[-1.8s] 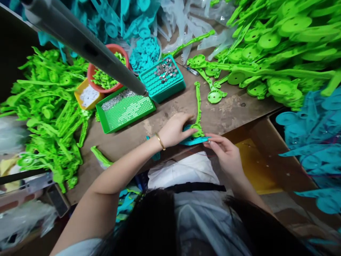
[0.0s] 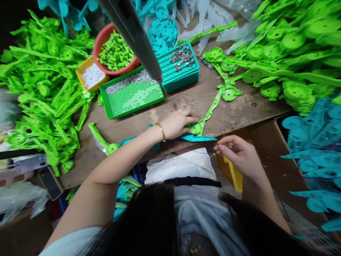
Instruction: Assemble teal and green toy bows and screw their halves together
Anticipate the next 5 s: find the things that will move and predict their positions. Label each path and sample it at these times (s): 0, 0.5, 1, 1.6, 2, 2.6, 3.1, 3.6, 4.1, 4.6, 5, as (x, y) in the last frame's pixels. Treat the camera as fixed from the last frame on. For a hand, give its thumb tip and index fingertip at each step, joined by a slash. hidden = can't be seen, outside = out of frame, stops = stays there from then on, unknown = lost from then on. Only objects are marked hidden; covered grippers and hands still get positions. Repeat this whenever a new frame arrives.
green ribbed bow limb half: (210, 112) (217, 100) (207, 110) (207, 119) (215, 110) (214, 110) (213, 110) (214, 110) (210, 116) stops
left hand: (190, 130)/(199, 121) (220, 111)/(220, 110) (203, 122)/(202, 121) (203, 112)/(204, 116) (211, 118)/(212, 115) (209, 120)/(209, 120) (210, 120)/(208, 120) (207, 121)/(206, 120) (205, 125)/(203, 122) stops
right hand: (218, 145)/(219, 144) (221, 110)/(221, 106) (221, 103)/(215, 90) (213, 120)/(211, 116) (221, 109)/(220, 108) (216, 109)/(215, 112) (213, 117)/(210, 110) (216, 118)/(213, 112) (215, 113)/(213, 115) (214, 114)/(215, 115) (212, 115)/(217, 114)

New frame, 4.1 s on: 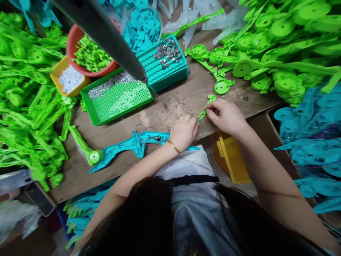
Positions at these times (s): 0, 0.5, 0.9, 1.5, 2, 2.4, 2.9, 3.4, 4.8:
green ribbed bow limb half: (202, 114) (201, 115) (202, 115) (199, 117) (198, 118) stops
left hand: (198, 124)/(196, 121) (199, 124)/(197, 121) (198, 124)/(198, 121) (191, 130)/(193, 123) (190, 130)/(190, 130) (190, 127)/(192, 128) (190, 128)/(193, 128) (193, 130)/(193, 129) (192, 132)/(191, 133)
right hand: (207, 111)/(206, 112) (207, 112)/(208, 113) (205, 112)/(209, 111) (210, 113)/(205, 109) (195, 132)/(195, 128) (195, 130)/(195, 129) (196, 131)/(193, 123) (201, 126)/(198, 122) (197, 133)/(193, 131)

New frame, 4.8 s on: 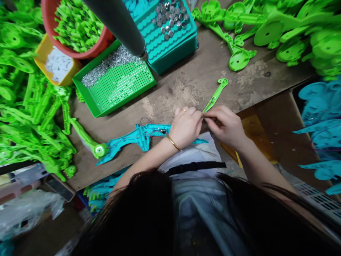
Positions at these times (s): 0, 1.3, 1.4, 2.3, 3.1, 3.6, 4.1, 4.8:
green ribbed bow limb half: (209, 105) (208, 106) (208, 106) (207, 105) (209, 103) (204, 112) (205, 109) (209, 103)
left hand: (202, 118)/(199, 119) (197, 123)/(197, 117) (197, 123)/(198, 118) (197, 123)/(198, 121) (197, 124)/(201, 118) (197, 123)/(201, 118) (197, 123)/(201, 118) (197, 123)/(204, 109)
right hand: (207, 119)/(203, 117) (202, 121)/(202, 118) (202, 120)/(202, 119) (206, 123)/(201, 118) (210, 113)/(207, 113) (210, 109)/(209, 109) (209, 106)/(208, 104) (213, 108)/(209, 104)

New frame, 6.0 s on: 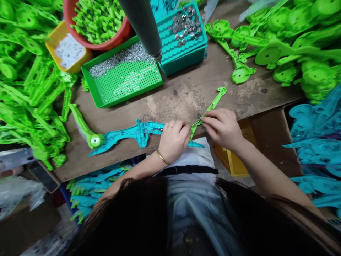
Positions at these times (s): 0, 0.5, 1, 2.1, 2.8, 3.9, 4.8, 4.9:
teal toy bow body: (141, 132) (141, 133) (141, 133) (141, 133) (141, 133) (137, 130) stops
left hand: (191, 131)/(189, 129) (185, 132)/(183, 131) (185, 132)/(183, 131) (188, 132)/(188, 131) (181, 131)/(185, 128) (165, 131)/(170, 129) (163, 128)/(168, 131) (162, 129)/(167, 131)
right hand: (206, 125)/(200, 119) (203, 124)/(198, 121) (205, 124)/(199, 123) (201, 126)/(198, 122) (194, 126)/(192, 122) (172, 132)/(172, 131) stops

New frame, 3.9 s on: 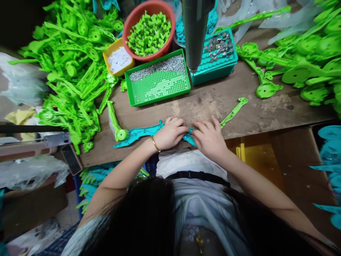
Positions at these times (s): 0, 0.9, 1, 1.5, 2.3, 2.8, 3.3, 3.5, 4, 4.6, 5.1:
green ribbed bow limb half: (228, 118) (226, 117) (224, 119) (222, 120) (224, 118) (223, 117) (222, 118) (223, 117) (223, 118) (220, 118) (217, 117)
translucent plastic blade insert: hidden hidden hidden hidden (281, 101) (290, 97) (234, 118) (229, 121) (228, 121) (225, 122) (222, 119)
left hand: (186, 133)/(190, 133) (183, 131)/(187, 134) (183, 132)/(186, 134) (190, 139)/(187, 133) (211, 149)/(205, 132) (215, 150)/(207, 130) (215, 150)/(207, 130) (216, 150)/(207, 130) (215, 150)/(207, 130) (212, 149)/(215, 134) (208, 140)/(210, 127)
right hand: (192, 136)/(192, 135) (192, 134)/(190, 134) (192, 135)/(191, 136) (263, 26)/(280, 9) (251, 130)/(270, 107) (269, 102)/(269, 104) (227, 127)/(232, 125) (224, 124)/(229, 126) (220, 123)/(227, 128) (239, 94)/(241, 94) (248, 90)/(248, 91)

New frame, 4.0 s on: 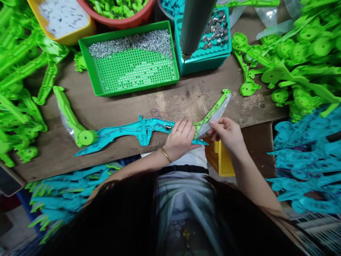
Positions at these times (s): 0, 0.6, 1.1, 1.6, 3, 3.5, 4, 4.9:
green ribbed bow limb half: (210, 114) (208, 114) (205, 113) (204, 111) (203, 110) (242, 87) (220, 97) (213, 104)
translucent plastic blade insert: (216, 118) (212, 118) (210, 115) (208, 115) (209, 113) (215, 107) (224, 98) (216, 104)
green bow limb cover with disc: hidden hidden hidden hidden outside (210, 132) (209, 131) (207, 108)
left hand: (202, 147)/(195, 126) (198, 145)/(202, 130) (195, 136)/(198, 124) (195, 135)/(198, 122) (194, 135)/(198, 122) (228, 131)/(221, 127) (214, 134)/(214, 118) (184, 139)/(178, 123)
right hand: (209, 121)/(213, 124) (227, 90)/(228, 90) (236, 87)/(235, 87) (303, 42)/(293, 37) unknown

